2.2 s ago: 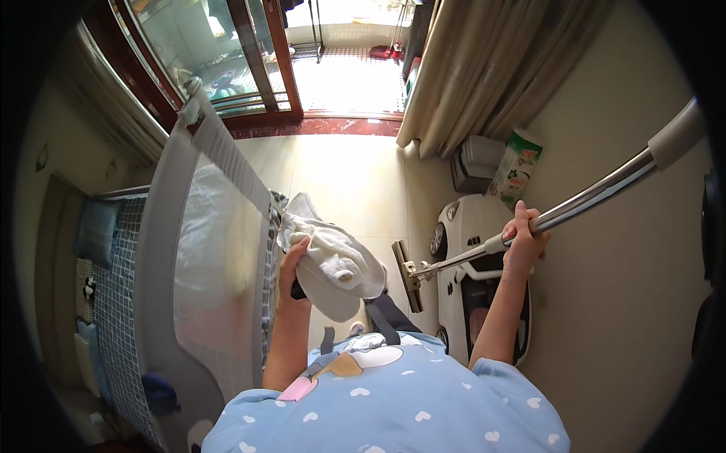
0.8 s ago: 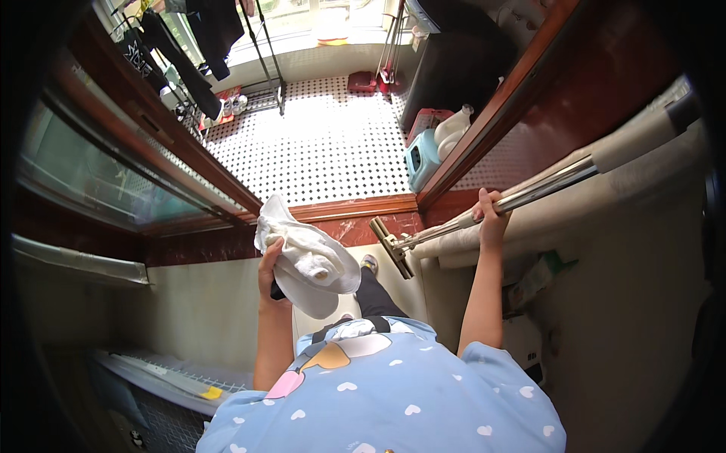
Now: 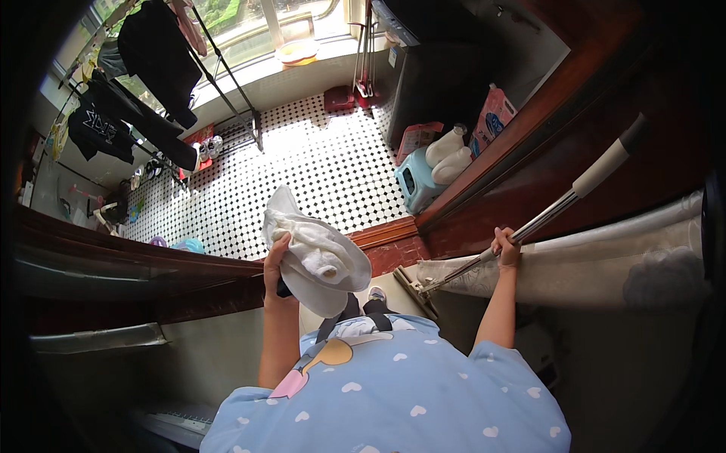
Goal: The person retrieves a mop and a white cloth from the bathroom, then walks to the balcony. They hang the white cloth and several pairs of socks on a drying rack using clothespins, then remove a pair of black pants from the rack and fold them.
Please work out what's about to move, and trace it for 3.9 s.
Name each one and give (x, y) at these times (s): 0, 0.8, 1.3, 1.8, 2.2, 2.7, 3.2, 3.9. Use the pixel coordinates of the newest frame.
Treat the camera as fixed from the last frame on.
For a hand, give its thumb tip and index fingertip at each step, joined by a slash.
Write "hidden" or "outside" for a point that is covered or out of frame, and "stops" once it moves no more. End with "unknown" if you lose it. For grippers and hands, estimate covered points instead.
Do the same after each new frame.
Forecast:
sponge mop with metal handle: (522, 233) (541, 227) (524, 205) (518, 198) (518, 198) (518, 198) hidden hidden
white insole: (356, 263) (426, 231) (422, 221) (374, 201) (333, 133) (302, 85) (301, 28) (265, 2)
white insole: (303, 260) (351, 230) (351, 223) (325, 219) (298, 200) (296, 131) (291, 78) (266, 53)
bunch of black socks: (284, 288) (327, 255) (327, 247) (308, 242) (290, 223) (280, 147) (281, 91) (254, 56)
left hand: (285, 238)/(297, 225) (345, 203)/(361, 199) (343, 196)/(353, 192) (321, 196)/(334, 195) (304, 188)/(312, 190) (286, 120)/(301, 122) (286, 73)/(294, 78) (261, 49)/(270, 52)
right hand: (497, 228)/(501, 241) (521, 223)/(520, 233) (506, 204)/(505, 209) (460, 208)/(468, 206) (314, 204)/(322, 177) (317, 118)/(314, 112) (307, 68)/(305, 67) (282, 40)/(280, 42)

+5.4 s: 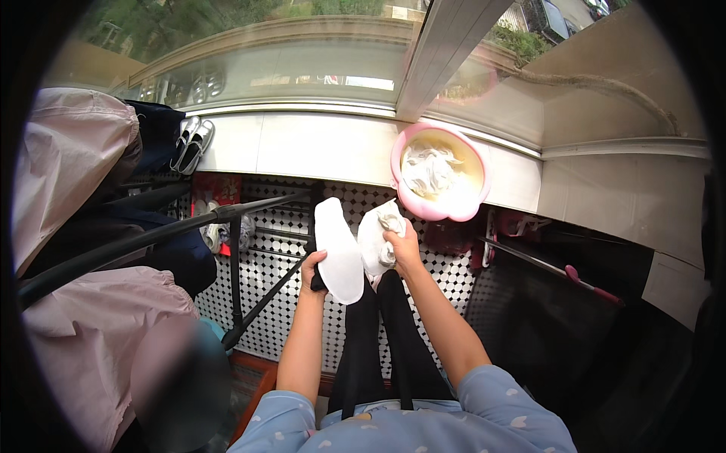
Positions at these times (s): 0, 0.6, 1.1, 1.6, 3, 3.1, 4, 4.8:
white insole: (372, 240) (351, 145) stops
white insole: (338, 250) (321, 208) (325, 198) (330, 174) (315, 143) stops
white sock: hidden hidden hidden hidden (388, 216) (395, 219) (387, 260) (357, 316)
white sock: hidden hidden hidden hidden hidden hidden (322, 316) (300, 371)
bunch of black socks: (316, 263) (303, 225) (307, 212) (312, 211) (329, 262) (333, 276) (305, 362) (284, 408)
left hand: (322, 252)/(338, 241) (307, 212)/(322, 204) (315, 201)/(323, 195) (312, 197)/(322, 189) (324, 257)/(342, 235) (328, 271)/(348, 247) (297, 362)/(314, 333) (280, 409)/(297, 390)
right hand: (385, 234)/(389, 218) (356, 160)/(361, 152) (348, 183)/(352, 176) (343, 173)/(343, 166) (379, 220)/(378, 200) (385, 231)/(386, 211) (368, 308)/(364, 306) (332, 393)/(332, 380)

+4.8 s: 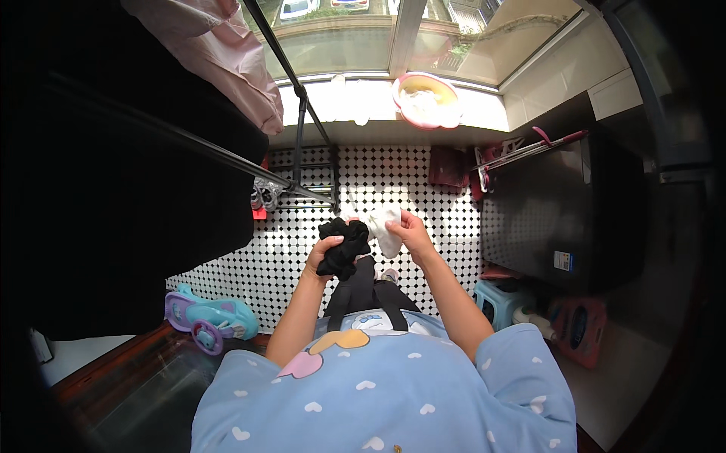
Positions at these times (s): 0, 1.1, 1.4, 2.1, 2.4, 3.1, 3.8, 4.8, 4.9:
white sock: (387, 230) (300, 180) (297, 182) (332, 183) (332, 183) (332, 183) (332, 183) (347, 179) (351, 178)
white sock: (354, 215) (320, 210) (317, 188) (347, 161) (323, 140) (303, 135) (303, 124) stops
bunch of black socks: (343, 247) (306, 242) (307, 225) (330, 199) (321, 208) (328, 213) (338, 211) (343, 214) (345, 211)
left hand: (341, 237)/(355, 221) (299, 234)/(308, 218) (299, 217)/(308, 197) (323, 191)/(330, 177) (313, 199)/(320, 187) (321, 204)/(330, 193) (334, 205)/(341, 196) (340, 209)/(346, 198) (343, 206)/(348, 194)
right hand: (388, 222)/(385, 214) (302, 162)/(298, 154) (306, 155)/(306, 148) (357, 148)/(355, 156) (316, 138)/(317, 139) (306, 134)/(304, 129) (353, 170)/(351, 167) (356, 177)/(356, 167) (361, 178)/(361, 163)

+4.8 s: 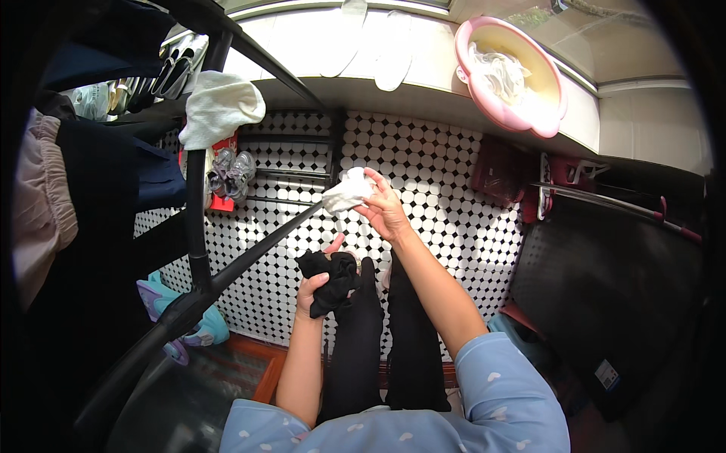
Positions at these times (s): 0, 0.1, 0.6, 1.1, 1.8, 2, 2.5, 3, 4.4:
white sock: (348, 191) (353, 209) (364, 290) (218, 188) (228, 211) (232, 191) stops
black sock: hidden hidden hidden hidden hidden (258, 422) outside (552, 368) outside
bunch of black socks: (330, 281) (331, 295) (316, 389) (263, 407) (235, 417) (229, 440) outside outside outside
sheer tan sock: hidden hidden hidden hidden hidden hidden (252, 443) outside outside
left hand: (324, 274)/(339, 242) (326, 290)/(341, 250) (309, 399)/(315, 321) (246, 410)/(261, 347) (226, 425)/(217, 351) (234, 450)/(213, 382) outside/(239, 430) outside outside
right hand: (364, 196)/(367, 171) (373, 223)/(378, 178) (403, 332)/(418, 305) (224, 275)/(186, 258) (217, 275)/(214, 247) (262, 428)/(263, 387) unknown

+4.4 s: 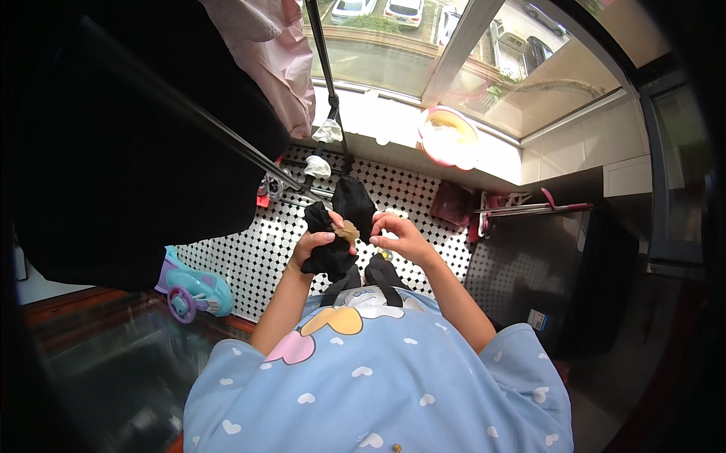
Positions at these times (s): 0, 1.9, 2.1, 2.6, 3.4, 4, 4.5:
white sock: (318, 168) (318, 168) (318, 168) (321, 145) (325, 139) stops
white sock: (328, 133) (325, 130) (329, 116) stops
black sock: (354, 204) (314, 207) (325, 213) (315, 197) (348, 179) (323, 166) (317, 156)
bunch of black socks: (328, 246) (298, 260) (302, 259) (299, 251) (310, 221) (308, 242) (310, 231)
sheer tan sock: (348, 232) (306, 242) (311, 240) (309, 232) (320, 202) (320, 220) (325, 211)
left hand: (329, 238)/(340, 223) (294, 247)/(301, 233) (298, 245)/(306, 232) (297, 238)/(305, 224) (312, 208)/(317, 196) (310, 226)/(316, 211) (319, 222)/(323, 206)
right hand: (373, 241)/(373, 235) (327, 135)/(325, 128) (331, 127)/(328, 117) (322, 140)/(326, 135) (354, 188)/(346, 184) (331, 172)/(333, 160) (316, 190)/(317, 193)

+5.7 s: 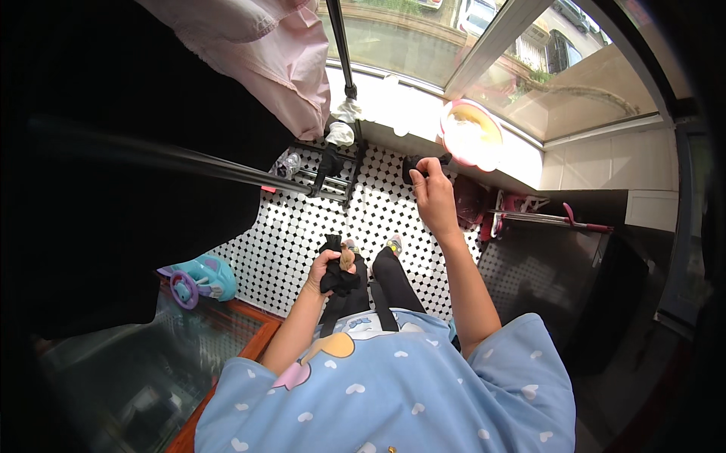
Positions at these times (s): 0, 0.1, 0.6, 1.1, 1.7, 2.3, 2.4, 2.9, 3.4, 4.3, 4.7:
black sock: (417, 169) (400, 163) (344, 180) (301, 155) (323, 179) stops
bunch of black socks: (338, 271) (339, 269) (332, 264) (329, 264) (328, 254) (339, 235) (356, 236) (414, 236) (365, 262) (359, 312) (338, 337)
sheer tan sock: (347, 258) (348, 257) (334, 248) (331, 248) (323, 236) (325, 220) (327, 223) hidden hidden (330, 307) (313, 330)
left hand: (337, 253)/(348, 250) (337, 249)/(347, 250) (320, 240)/(331, 243) (318, 241)/(329, 245) (308, 233)/(324, 231) (309, 213)/(321, 209) (308, 215)/(321, 211) (327, 239)/(321, 232) (329, 257)/(326, 245) (344, 306)/(338, 307) (301, 321)/(301, 327)
right hand: (414, 169)/(420, 171) (407, 160)/(410, 162) (358, 181)/(355, 181) (329, 156)/(321, 155) (350, 206)/(350, 203) (389, 231)/(382, 223) (400, 240)/(393, 228) (404, 247)/(411, 243) (368, 273)/(374, 267) (370, 304)/(373, 302) (330, 328)/(337, 333)

